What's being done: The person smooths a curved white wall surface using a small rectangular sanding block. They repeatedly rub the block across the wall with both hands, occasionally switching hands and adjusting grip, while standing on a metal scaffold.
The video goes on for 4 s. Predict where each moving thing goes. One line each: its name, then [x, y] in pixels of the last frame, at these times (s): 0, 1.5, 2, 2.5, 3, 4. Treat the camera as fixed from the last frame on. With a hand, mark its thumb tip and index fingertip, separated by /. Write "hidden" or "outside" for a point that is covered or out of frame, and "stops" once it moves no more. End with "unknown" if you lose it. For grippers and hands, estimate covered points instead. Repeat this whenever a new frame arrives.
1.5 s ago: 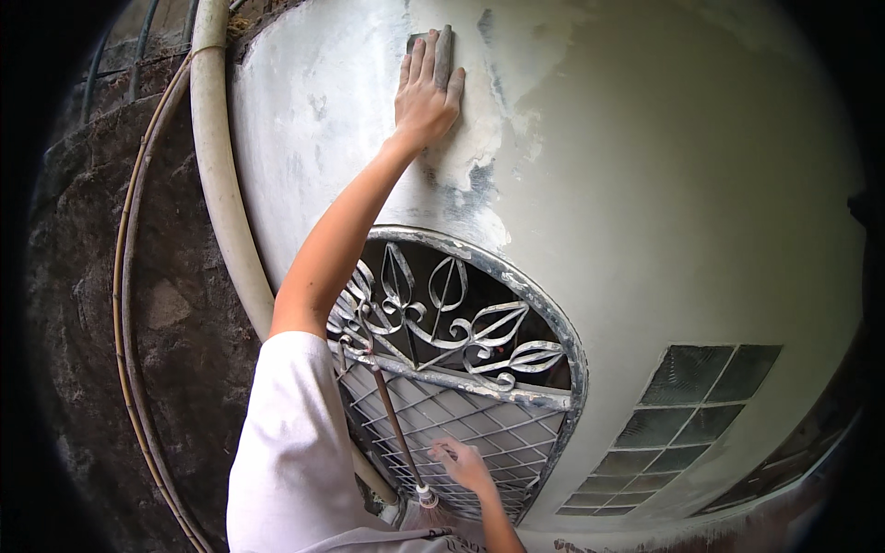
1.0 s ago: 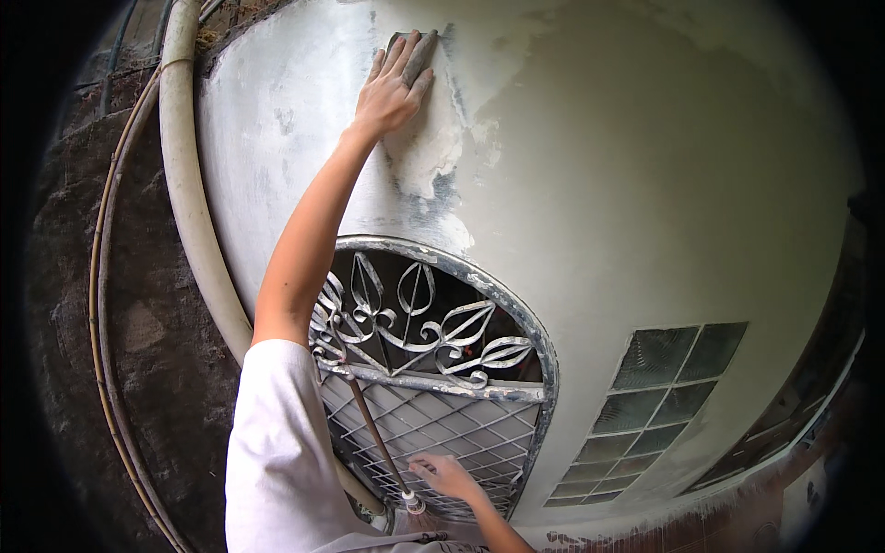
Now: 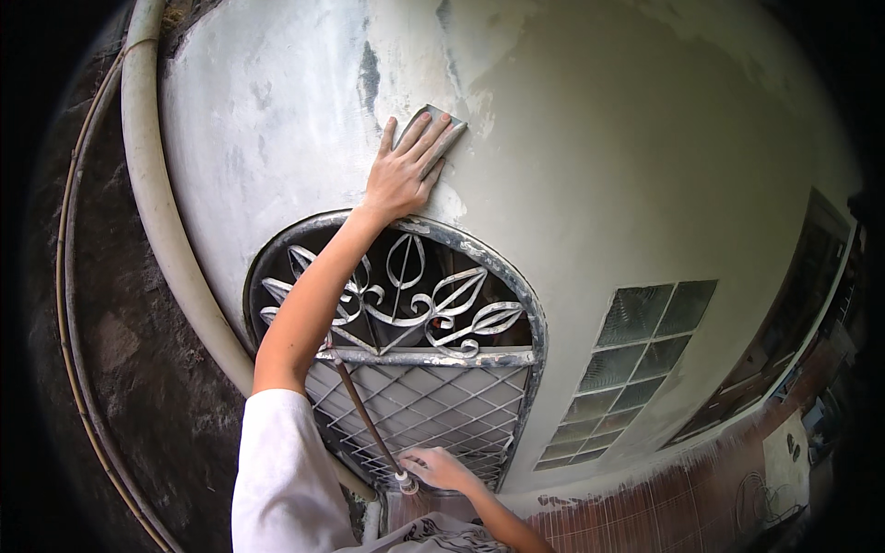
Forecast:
folded gray sandpaper: [438, 129] [408, 246] [427, 189] [422, 158] [435, 150] [453, 131]
left hand: [439, 162]/[453, 124] [326, 236]/[329, 216] [331, 212]/[324, 180] [381, 206]/[363, 168] [408, 213]/[398, 172] [413, 192]/[416, 151]
right hand: [404, 464]/[399, 457] [402, 261]/[405, 240] [424, 203]/[425, 172] [408, 179]/[420, 140] [428, 174]/[425, 134] [436, 167]/[439, 124]

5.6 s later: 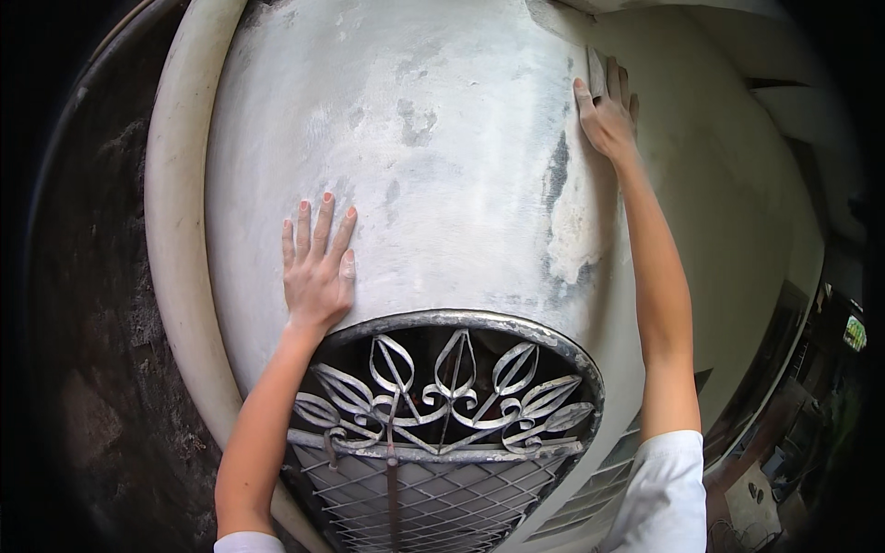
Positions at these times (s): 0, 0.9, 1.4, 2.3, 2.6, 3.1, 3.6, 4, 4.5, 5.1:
folded gray sandpaper: [599, 73] [603, 44] [608, 53] [635, 67] [550, 118] [547, 156] [563, 89] [530, 251] [526, 203] [556, 264]
left hand: [342, 256]/[351, 210] [390, 212]/[375, 161] [578, 253]/[597, 214] [463, 234]/[481, 196] [443, 237]/[459, 198] [421, 273]/[420, 226] [520, 299]/[545, 262] [440, 238]/[470, 204] [417, 141]/[441, 109] [399, 107]/[409, 74]
right hand: [577, 80]/[602, 77] [589, 52]/[597, 36] [587, 66]/[591, 37] [615, 81]/[617, 57] [561, 141]/[551, 103] [551, 178]/[548, 137] [553, 114]/[558, 77] [535, 280]/[525, 244] [513, 238]/[518, 195] [534, 289]/[546, 250]

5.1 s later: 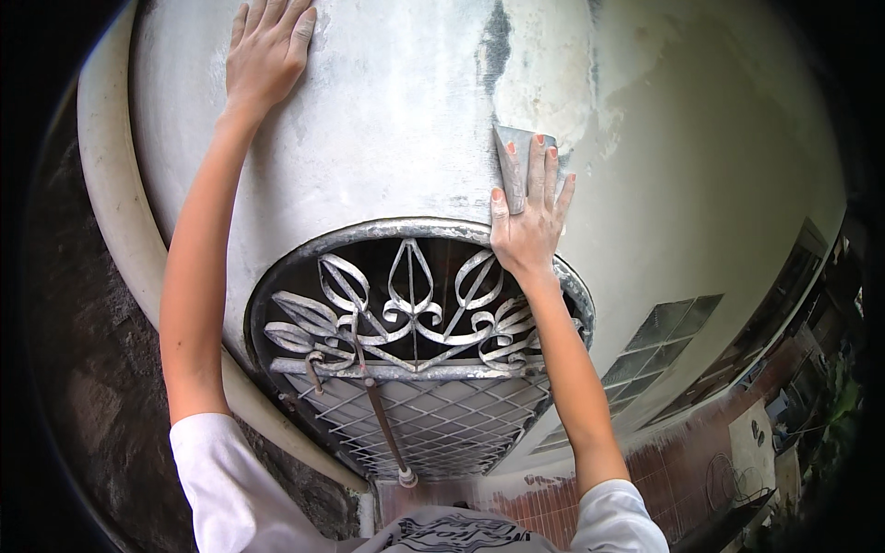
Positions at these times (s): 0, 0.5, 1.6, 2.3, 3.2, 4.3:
folded gray sandpaper: [520, 158] [550, 138] [566, 130] [525, 100] [490, 176] [523, 130]
right hand: [496, 188]/[506, 142] [515, 162]/[542, 117] [536, 152]/[545, 108] [511, 142]/[513, 95] [566, 267]/[568, 248] [534, 292]/[530, 268]

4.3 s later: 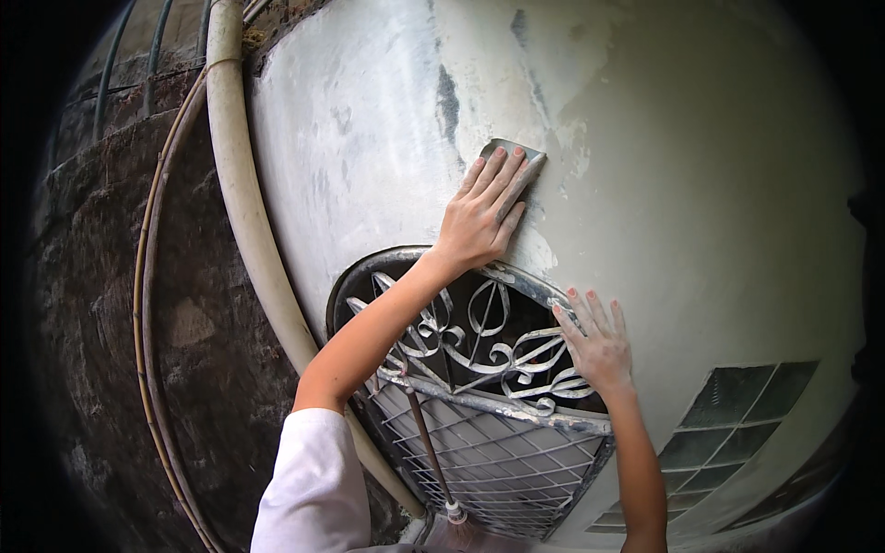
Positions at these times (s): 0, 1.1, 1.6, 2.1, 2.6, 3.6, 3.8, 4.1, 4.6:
folded gray sandpaper: [513, 167] [503, 172] [510, 167] [512, 164] [517, 136] outside [499, 34] outside [524, 11]
left hand: [515, 209]/[524, 164] [497, 213]/[515, 171] [500, 213]/[518, 169] [509, 203]/[526, 160] [528, 170]/[538, 125] [510, 16]/outside [505, 60]/[511, 24] outside [530, 38]/outside
right hand: [566, 335]/[555, 307] [573, 334]/[554, 303] [574, 335]/[554, 303] [576, 334]/[556, 303] [575, 336]/[556, 306] [573, 335]/[557, 305] [573, 341]/[559, 311] [566, 352]/[557, 318] [561, 358]/[567, 315]

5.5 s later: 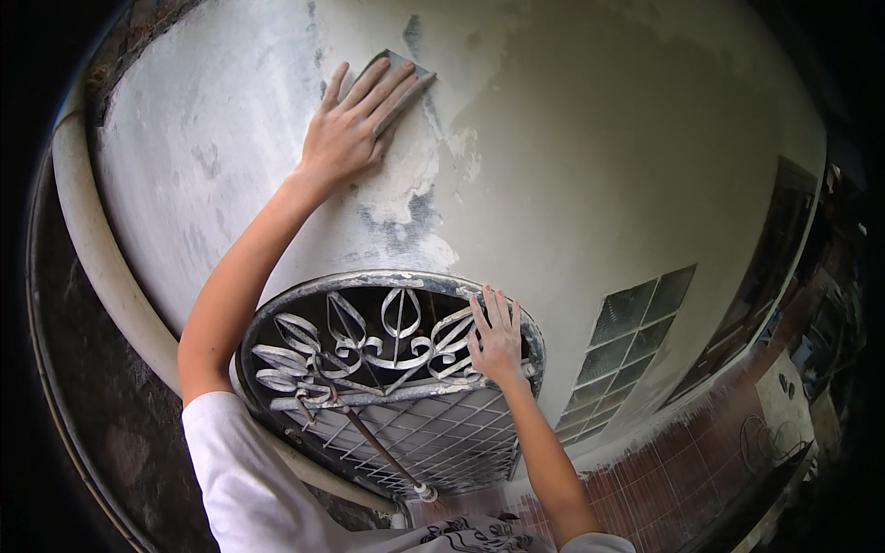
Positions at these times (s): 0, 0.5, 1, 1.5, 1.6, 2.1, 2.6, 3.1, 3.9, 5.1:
folded gray sandpaper: [402, 79] [402, 87] [425, 150] [408, 182] [389, 211] [396, 208] [386, 203] [398, 193] [391, 199] [432, 182]
left hand: [389, 124]/[415, 82] [407, 141]/[425, 103] [421, 199]/[433, 159] [413, 223]/[421, 182] [402, 244]/[411, 204] [408, 243]/[415, 201] [391, 235]/[405, 195] [404, 228]/[415, 186] [400, 235]/[410, 193] [437, 217]/[454, 174]
right hand: [475, 332]/[472, 296] [479, 334]/[479, 298] [478, 332]/[480, 300] [476, 330]/[479, 299] [476, 332]/[481, 300] [483, 339]/[495, 305] [500, 341]/[510, 308] [497, 342]/[507, 309] [493, 350]/[508, 315] [470, 402]/[477, 373]

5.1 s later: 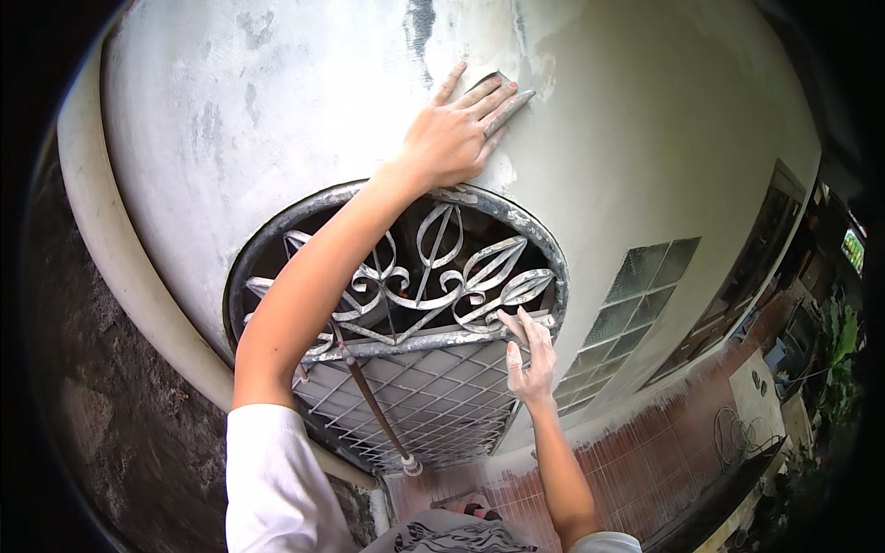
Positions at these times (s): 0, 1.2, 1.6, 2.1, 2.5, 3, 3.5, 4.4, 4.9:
folded gray sandpaper: [501, 98] [495, 103] [486, 98] [521, 235] [543, 295] [528, 277] [486, 206] [491, 119] [483, 128]
left hand: [500, 134]/[525, 95] [275, 167]/[290, 127] [272, 169]/[287, 129] [277, 204]/[249, 172] [448, 152]/[456, 107] [453, 147]/[468, 107] [280, 185]/[292, 150] [212, 261]/[200, 230] [212, 263]/[200, 233]
right hand: [511, 342]/[521, 309] [464, 123]/[493, 84] [463, 125]/[484, 84] [502, 259]/[504, 222] [525, 320]/[531, 286] [510, 302]/[514, 267] [468, 232]/[465, 197] [455, 134]/[472, 95] [449, 147]/[463, 106]

